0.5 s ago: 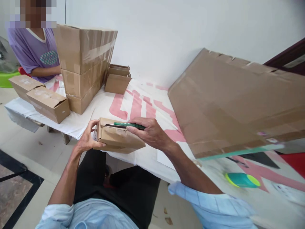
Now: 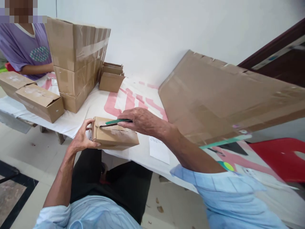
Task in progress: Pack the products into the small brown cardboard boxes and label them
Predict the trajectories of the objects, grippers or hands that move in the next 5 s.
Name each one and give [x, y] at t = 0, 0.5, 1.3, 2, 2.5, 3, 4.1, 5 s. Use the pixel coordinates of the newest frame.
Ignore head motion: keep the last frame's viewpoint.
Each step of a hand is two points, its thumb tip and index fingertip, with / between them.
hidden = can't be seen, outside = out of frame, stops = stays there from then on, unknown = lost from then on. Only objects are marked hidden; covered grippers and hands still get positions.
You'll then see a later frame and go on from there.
green utility knife: [117, 122] [151, 124] [142, 135] [136, 142] stops
small brown cardboard box: [114, 134] [105, 131] [107, 131] [109, 131] [112, 131] stops
red snack packet: hidden hidden [110, 134] [108, 135] [114, 131] [127, 104] [114, 90] [138, 79]
left hand: [100, 144]/[94, 121] [91, 141]/[87, 124] [93, 145]/[89, 115] [95, 145]/[91, 115] [97, 148]/[91, 116] [119, 116]/[120, 97] [110, 92]/[104, 90] [111, 104]/[105, 85]
right hand: [118, 124]/[119, 125] [149, 125]/[148, 127] [125, 136]/[124, 140] [115, 135]/[113, 137] [121, 123]/[119, 128] [138, 96]/[138, 99] unknown

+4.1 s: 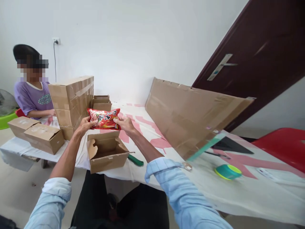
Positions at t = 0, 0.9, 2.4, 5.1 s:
small brown cardboard box: [108, 153] [108, 153] [109, 133] [102, 116]
small brown cardboard box: [45, 138] [45, 138] [45, 138] [54, 141]
red snack packet: [104, 119] [117, 110] [112, 114] [112, 114]
left hand: [101, 121]/[97, 120] [101, 131]/[95, 117] [101, 146]/[92, 129] [50, 135]/[41, 132]

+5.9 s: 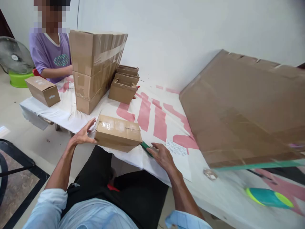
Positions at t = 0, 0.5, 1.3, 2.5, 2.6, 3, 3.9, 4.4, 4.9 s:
green utility knife: [147, 149] [154, 151] [149, 150] stops
small brown cardboard box: [118, 133] [120, 135] [127, 135] [122, 137] [125, 133] [130, 130] [130, 128] [132, 129] [133, 130]
left hand: [97, 143]/[97, 119] [116, 151]/[109, 123] [127, 152]/[118, 125] [131, 151]/[121, 123] [130, 150]/[120, 123] [117, 140]/[109, 118] [112, 135]/[106, 113] [114, 136]/[107, 113] [117, 139]/[109, 116]
right hand: [147, 147]/[149, 145] [151, 152]/[151, 150] [152, 129]/[148, 128] [120, 124]/[121, 130] [129, 119]/[128, 124] [193, 137]/[191, 142] [188, 149]/[183, 150] [185, 151]/[179, 153] [194, 151]/[186, 147]

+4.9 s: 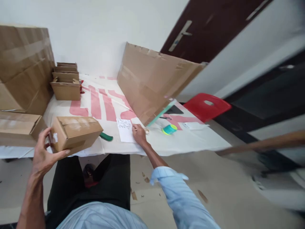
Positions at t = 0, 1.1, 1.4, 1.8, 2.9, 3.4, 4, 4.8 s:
green utility knife: [106, 136] [106, 136] [106, 136] [106, 136] [99, 120] [72, 130] [97, 124] [115, 125]
small brown cardboard box: [76, 134] [74, 140] [77, 137] [72, 144] [74, 143] [74, 144] [77, 143] [78, 141]
left hand: [70, 148]/[54, 128] [87, 149]/[68, 130] [76, 154]/[62, 133] [62, 158]/[49, 139] [60, 152]/[57, 138] [61, 152]/[57, 137] [61, 150]/[58, 136] [61, 149]/[59, 134]
right hand: [134, 126]/[130, 125] [68, 135]/[70, 137] [73, 121]/[73, 124] [81, 136]/[79, 133] [100, 122]/[101, 127] [70, 131]/[76, 131] [95, 125]/[99, 125] [115, 122]/[117, 128]

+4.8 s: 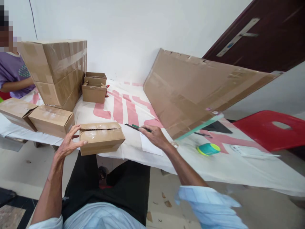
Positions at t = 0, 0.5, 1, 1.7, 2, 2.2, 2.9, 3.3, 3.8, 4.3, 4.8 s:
green utility knife: [139, 128] [111, 126] [132, 124] hidden hidden hidden [130, 144] stops
green canister: hidden hidden hidden hidden [102, 137] [102, 137] [102, 137] [98, 138] [98, 134] [103, 124] [106, 117]
left hand: [87, 142]/[85, 128] [87, 141]/[85, 128] [87, 141]/[85, 124] [88, 145]/[83, 120] [83, 144]/[82, 122] [86, 149]/[83, 123] [89, 151]/[83, 123] [89, 155]/[83, 124] [88, 152]/[82, 122] [88, 149]/[85, 121] [101, 128]/[97, 95]
right hand: [140, 126]/[141, 132] [110, 125]/[112, 127] [130, 123]/[133, 125] [112, 131]/[109, 127] [115, 146]/[111, 143] [116, 153]/[113, 155] [117, 133]/[119, 132] [102, 143]/[95, 136] [103, 141]/[96, 130] [108, 129]/[103, 115] [109, 110]/[103, 105]

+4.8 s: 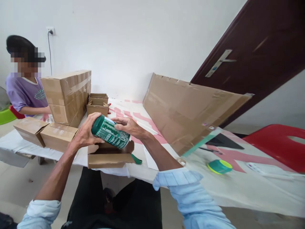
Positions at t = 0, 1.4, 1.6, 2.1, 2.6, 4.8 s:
small brown cardboard box: [110, 155] [110, 155] [110, 155] [110, 155] [110, 155] [119, 127]
green canister: [111, 132] [102, 105] [103, 103] [102, 112] [101, 106] [105, 109]
left hand: [106, 142]/[103, 113] [98, 108]/[86, 92] [107, 121]/[97, 100] [103, 120]/[99, 111] [102, 117]/[97, 104] [101, 116]/[99, 111]
right hand: [113, 126]/[107, 122] [108, 127]/[104, 110] [107, 120]/[104, 110] [103, 116]/[102, 119] [103, 113]/[101, 113] [133, 129]/[137, 132]

